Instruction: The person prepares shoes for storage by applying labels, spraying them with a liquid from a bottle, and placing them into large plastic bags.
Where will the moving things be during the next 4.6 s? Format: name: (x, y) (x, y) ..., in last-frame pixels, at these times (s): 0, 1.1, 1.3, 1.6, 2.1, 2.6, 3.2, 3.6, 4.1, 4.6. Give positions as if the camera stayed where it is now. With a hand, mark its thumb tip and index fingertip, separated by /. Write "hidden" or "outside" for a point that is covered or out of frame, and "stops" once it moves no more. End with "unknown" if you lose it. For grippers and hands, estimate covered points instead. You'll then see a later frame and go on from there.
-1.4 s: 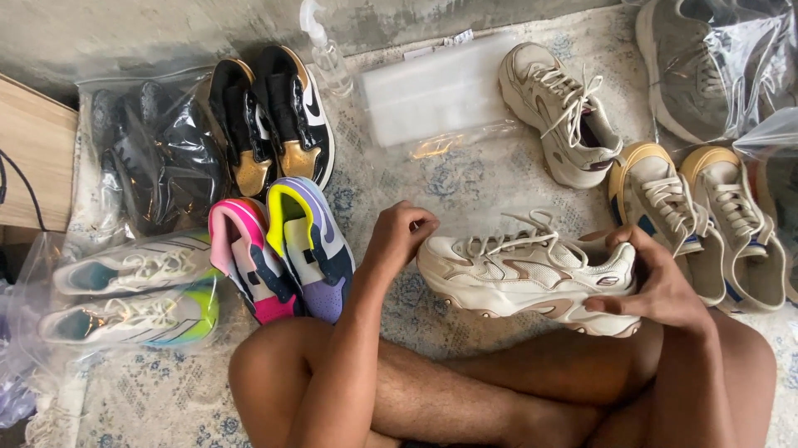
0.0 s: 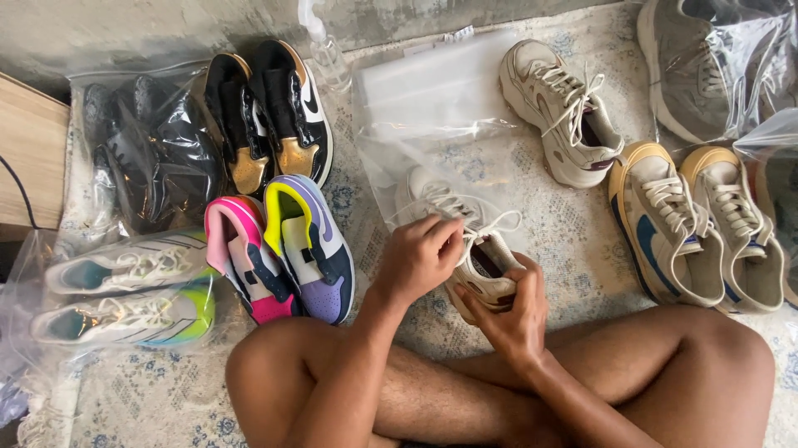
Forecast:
beige chunky sneaker: (464, 243) (458, 202) (443, 198) (441, 202) (430, 180) (441, 181) stops
clear plastic zip bag: (439, 180) (466, 205) (458, 210) (473, 223) (478, 227) (488, 238) (491, 237) (494, 239) (491, 239) (488, 234)
left hand: (458, 227)/(463, 226) (535, 276)/(563, 249) (531, 255)/(535, 251) (554, 279)/(565, 263) (578, 358)/(570, 309) (405, 169)/(403, 186) (397, 154)/(420, 167) (422, 173)/(384, 178) (422, 172)/(381, 186) (422, 173)/(386, 190)
right hand: (456, 286)/(505, 276) (482, 262)/(497, 234) (466, 258)/(493, 233) (437, 252)/(482, 227) (418, 228)/(453, 224) (426, 230)/(464, 229) (424, 232)/(463, 227) (420, 232)/(456, 229) (431, 251)/(455, 199) (458, 243)/(420, 237)

